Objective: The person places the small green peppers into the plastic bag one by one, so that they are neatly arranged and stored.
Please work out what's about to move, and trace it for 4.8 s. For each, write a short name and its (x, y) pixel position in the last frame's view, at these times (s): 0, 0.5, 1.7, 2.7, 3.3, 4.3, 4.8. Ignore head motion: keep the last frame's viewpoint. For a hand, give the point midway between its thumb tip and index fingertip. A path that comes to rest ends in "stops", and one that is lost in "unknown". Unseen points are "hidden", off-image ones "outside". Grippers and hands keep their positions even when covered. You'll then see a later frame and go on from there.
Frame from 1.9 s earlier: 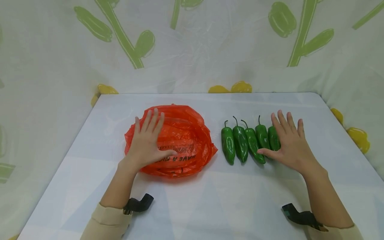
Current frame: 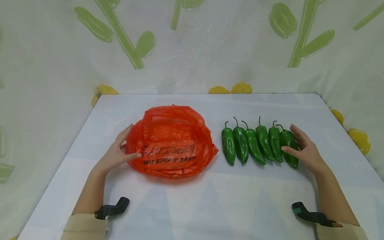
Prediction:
small green pepper: (289, 147) (289, 147) (292, 142) (280, 136) (266, 135) (237, 133) (223, 133)
right hand: (287, 136) (287, 138) (290, 133) (277, 129) (259, 129) (230, 129) (217, 131)

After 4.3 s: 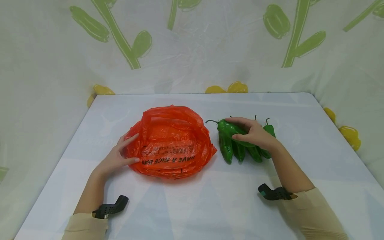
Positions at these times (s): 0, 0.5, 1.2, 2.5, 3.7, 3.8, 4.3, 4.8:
small green pepper: (234, 133) (221, 133) (200, 134) (169, 130) (176, 126) stops
right hand: (227, 128) (215, 131) (197, 134) (165, 127) (171, 122) (171, 121) (172, 124) (181, 124)

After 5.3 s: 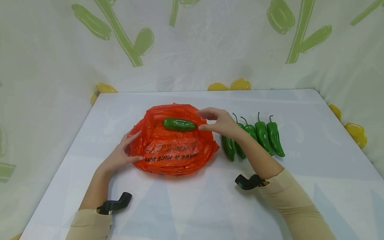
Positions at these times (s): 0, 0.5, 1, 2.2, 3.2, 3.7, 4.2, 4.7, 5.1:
small green pepper: (274, 138) (274, 138) (274, 138) (274, 138) (275, 138) (279, 135) (279, 133) (279, 131) (278, 129)
right hand: (197, 121) (212, 124) (227, 123) (263, 126) (273, 129) (275, 130) (276, 128) stops

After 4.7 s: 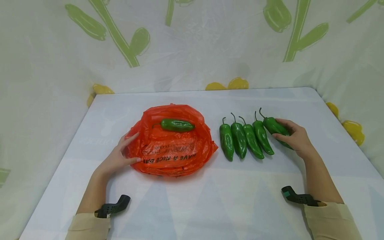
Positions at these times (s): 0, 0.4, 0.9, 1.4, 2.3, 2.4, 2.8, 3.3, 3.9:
small green pepper: (278, 131) (276, 128) (269, 126) (260, 123) (234, 119) (231, 118) (220, 118) (204, 119) (186, 123)
right hand: (274, 126) (273, 125) (266, 123) (256, 121) (230, 118) (227, 117) (216, 117) (199, 119) (181, 122)

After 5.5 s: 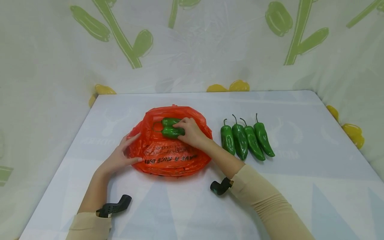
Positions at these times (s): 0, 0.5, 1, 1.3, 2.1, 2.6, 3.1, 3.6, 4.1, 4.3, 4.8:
right hand: (174, 132) (174, 132) (176, 131) (177, 130) (191, 125) (206, 123) (224, 121) (244, 123) (256, 123) (259, 124) (260, 127)

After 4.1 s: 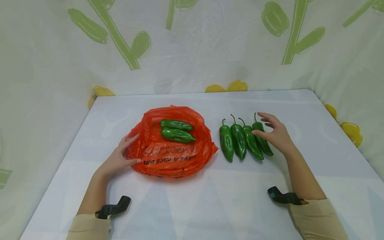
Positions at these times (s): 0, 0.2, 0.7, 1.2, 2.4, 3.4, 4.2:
small green pepper: (261, 138) (261, 138) (262, 137) (265, 133) (264, 131) (255, 125) (241, 124)
right hand: (255, 123) (258, 124) (258, 127) (259, 126) (261, 123) (250, 120) (236, 120)

